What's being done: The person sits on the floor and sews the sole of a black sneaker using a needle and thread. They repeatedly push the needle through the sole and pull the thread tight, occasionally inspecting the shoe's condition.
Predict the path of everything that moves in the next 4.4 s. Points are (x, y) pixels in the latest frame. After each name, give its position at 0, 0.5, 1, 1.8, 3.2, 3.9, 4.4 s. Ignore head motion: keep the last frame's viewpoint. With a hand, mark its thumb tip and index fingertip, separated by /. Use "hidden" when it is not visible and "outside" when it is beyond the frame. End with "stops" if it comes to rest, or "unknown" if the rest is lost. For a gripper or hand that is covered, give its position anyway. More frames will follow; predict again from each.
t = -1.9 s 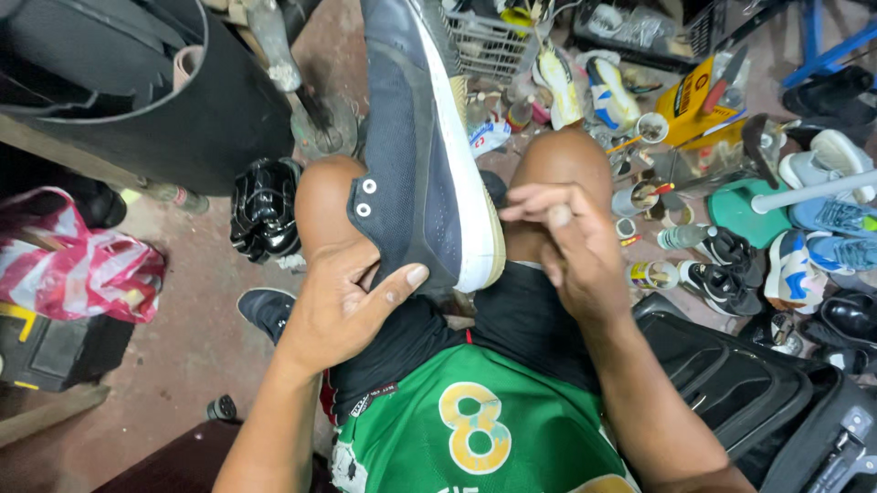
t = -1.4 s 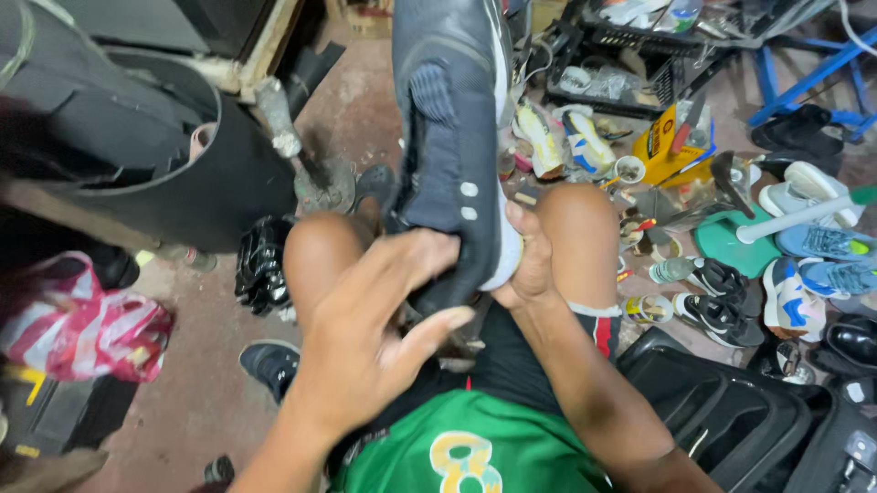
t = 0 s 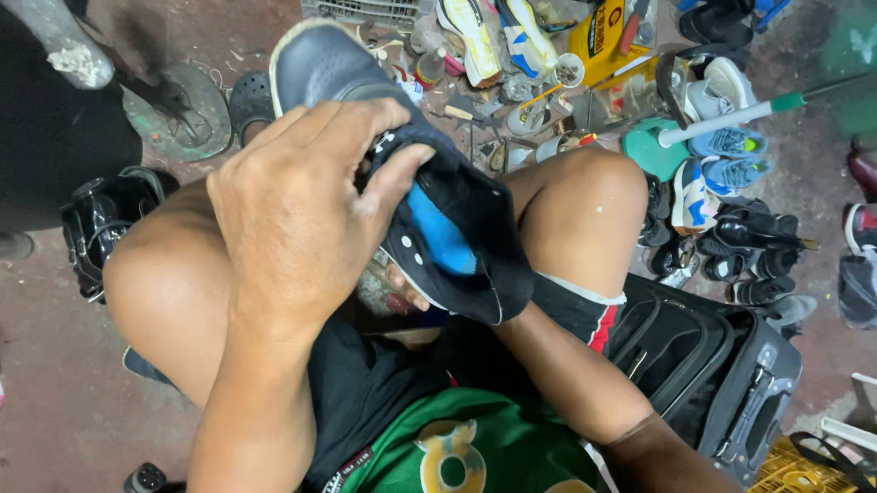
black sneaker with white and tan sole: (411, 157) (385, 153) (423, 112) (511, 96) (545, 88) (460, 116) (439, 118)
left hand: (424, 152)/(393, 117) (327, 145)/(283, 104) (415, 170)/(405, 187) (500, 188)/(494, 174) (553, 180)/(525, 173) (526, 240)/(519, 216) (502, 234)/(468, 211)
right hand: (471, 166)/(421, 148) (438, 157)/(397, 164) (451, 146)/(440, 114) (531, 169)/(528, 126) (575, 136)/(521, 100) (534, 231)/(454, 166) (473, 168)/(414, 139)

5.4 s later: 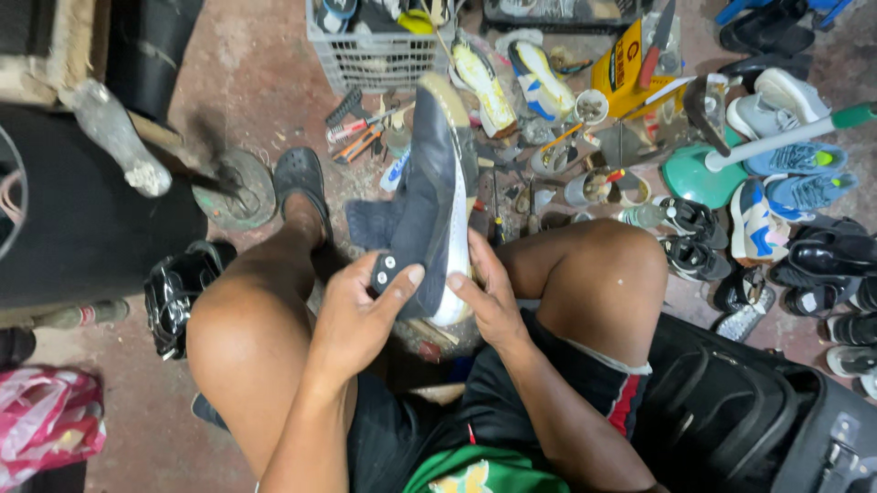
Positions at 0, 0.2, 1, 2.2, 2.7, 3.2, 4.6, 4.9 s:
black sneaker with white and tan sole: (429, 205) (427, 215) (465, 235) (501, 292) (508, 303) (431, 214) (393, 269) (387, 274)
left hand: (419, 274)/(416, 274) (410, 279)/(418, 251) (549, 377)/(504, 326) (577, 397)/(544, 353) (586, 405)/(548, 351) (451, 290)/(448, 288) (449, 314)/(439, 303) (451, 311)/(440, 290)
right hand: (440, 264)/(440, 205) (451, 262)/(430, 208) (440, 248)/(386, 238) (427, 264)/(397, 290) (462, 250)/(422, 267) (458, 213)/(426, 213) (423, 246)/(379, 264) (415, 259)/(373, 270)

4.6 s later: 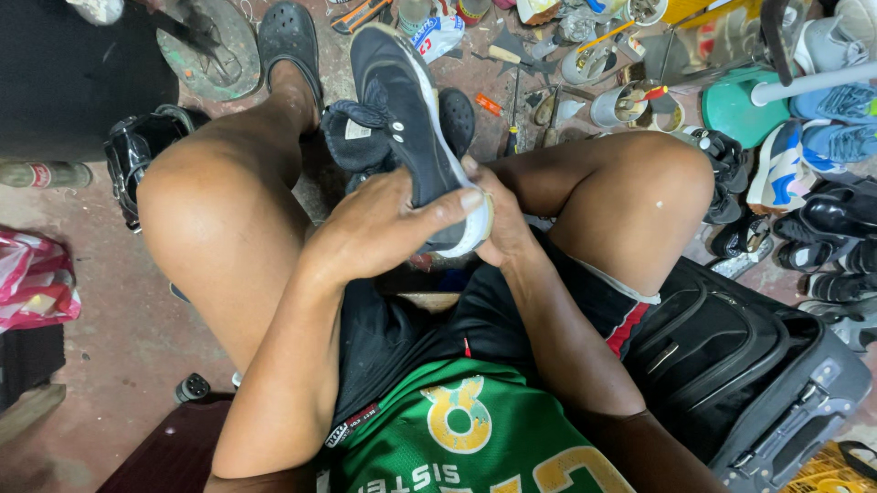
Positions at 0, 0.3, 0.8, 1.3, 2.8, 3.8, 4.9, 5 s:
black sneaker with white and tan sole: (408, 137) (401, 142) (442, 121) (535, 97) (526, 126) (528, 123) (467, 111) (457, 126)
sewing awl needle: hidden hidden hidden (454, 220) hidden (436, 264) hidden hidden
left hand: (471, 198)/(455, 190) (476, 193)/(458, 175) (364, 109)/(344, 60) (391, 128)/(387, 99) (391, 132)/(425, 120) (396, 149)/(418, 118) (445, 164)/(423, 168) (463, 185)/(451, 182)
right hand: (451, 108)/(391, 130) (439, 124)/(383, 136) (492, 108)/(372, 132) (509, 129)/(437, 115) (526, 187)/(443, 209) (512, 176)/(443, 206) (513, 123)/(461, 103) (494, 146)/(459, 118)

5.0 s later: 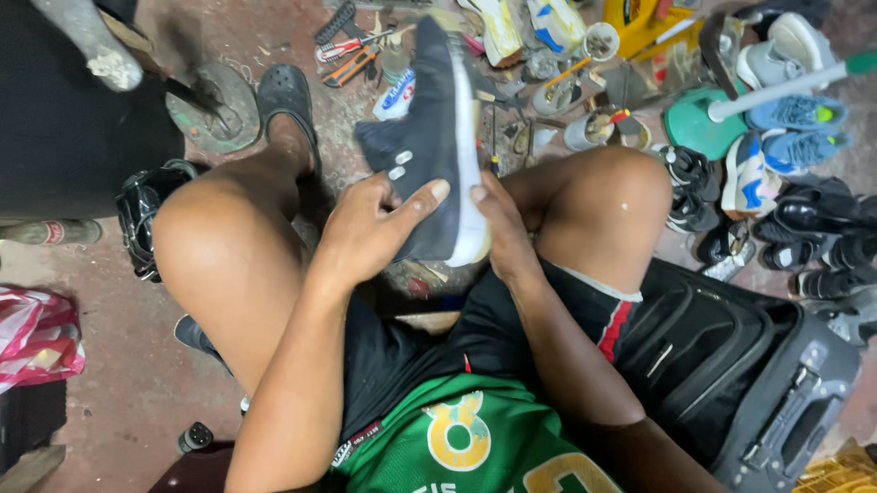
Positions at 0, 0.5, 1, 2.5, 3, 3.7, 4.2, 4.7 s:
black sneaker with white and tan sole: (432, 148) (386, 130) (310, 167) (244, 122) (259, 170) (327, 136) (328, 162) (320, 172)
sewing awl needle: hidden hidden (567, 263) (449, 231) hidden hidden (469, 267) (447, 268)
white thread: hidden (471, 279) hidden hidden hidden (469, 231) (457, 171) (457, 171)
left hand: (441, 197)/(432, 198) (413, 221)/(401, 187) (333, 241)/(308, 152) (346, 208)/(290, 159) (346, 262)/(341, 219) (367, 230)/(350, 204) (365, 226)/(365, 219) (360, 233)/(358, 219)
right hand: (463, 160)/(433, 142) (500, 241)/(488, 238) (517, 262)/(510, 218) (407, 231)/(415, 229) unknown

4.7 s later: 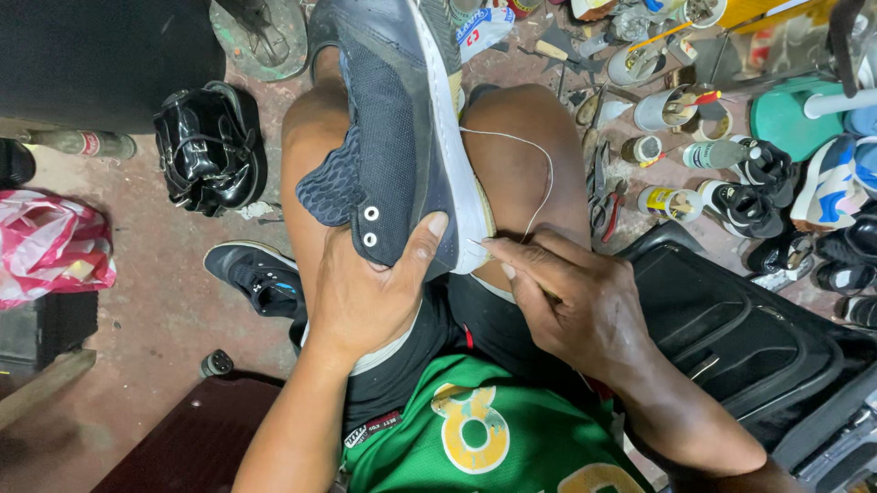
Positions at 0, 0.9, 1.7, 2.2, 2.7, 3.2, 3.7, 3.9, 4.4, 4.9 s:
black sneaker with white and tan sole: (397, 137) (401, 139) (395, 129) (398, 141) (413, 148) (416, 140) (412, 154) (408, 152) (409, 164) (413, 158)
sewing awl needle: (528, 274) (486, 244) (464, 234) (499, 236) (537, 238) (524, 233) (493, 238) (491, 240) (501, 238) (511, 236)
white thread: (545, 156) (545, 156) (545, 156) (545, 156) (554, 138) (527, 151) (537, 153) stops
left hand: (436, 220)/(433, 200) (445, 227)/(435, 244) (440, 223)/(432, 229) (395, 268)/(385, 229) (431, 270)/(425, 275) (356, 228)/(374, 251) (397, 257)/(386, 273) (401, 261)/(414, 249) (403, 263)/(400, 261) (401, 260)/(393, 264)
right hand: (522, 266)/(496, 239) (531, 273)/(496, 240) (501, 255)/(478, 236) (500, 244)/(495, 223) (512, 241)/(517, 229) (497, 237)/(505, 223) (521, 257)/(516, 246) (519, 257)/(511, 247) (519, 273)/(509, 256) (506, 256)/(565, 242)

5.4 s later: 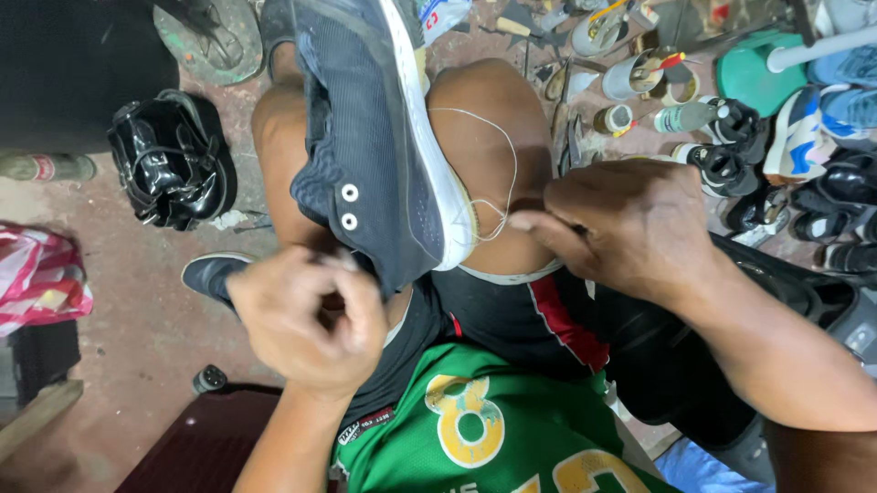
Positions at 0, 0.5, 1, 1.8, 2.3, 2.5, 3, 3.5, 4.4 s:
black sneaker with white and tan sole: (373, 137) (384, 115) (378, 133) (367, 143) (358, 149) (355, 142) (366, 137) (371, 157) (367, 153)
sewing awl needle: (559, 219) hidden hidden (577, 247) (629, 130) (646, 91) (573, 174) (499, 257) (495, 256)
white thread: (511, 162) (519, 161) (497, 259) (496, 256) (498, 196) (505, 181) (516, 151) (517, 144) (501, 129)
left hand: (359, 251)/(342, 263) (470, 241)/(468, 228) (461, 267)/(469, 225) (482, 291)/(479, 200) (495, 315)/(435, 175) (498, 309)/(430, 162) (468, 304)/(450, 230) (363, 274)/(363, 267) (367, 266)/(362, 257)
right hand: (520, 223)/(571, 217) (505, 247)/(546, 232) (522, 288)/(541, 276) (529, 262)/(536, 253) (580, 165)/(570, 155) (631, 110)/(645, 80) (535, 255)/(514, 227) (440, 322)/(468, 213) (455, 308)/(474, 181)

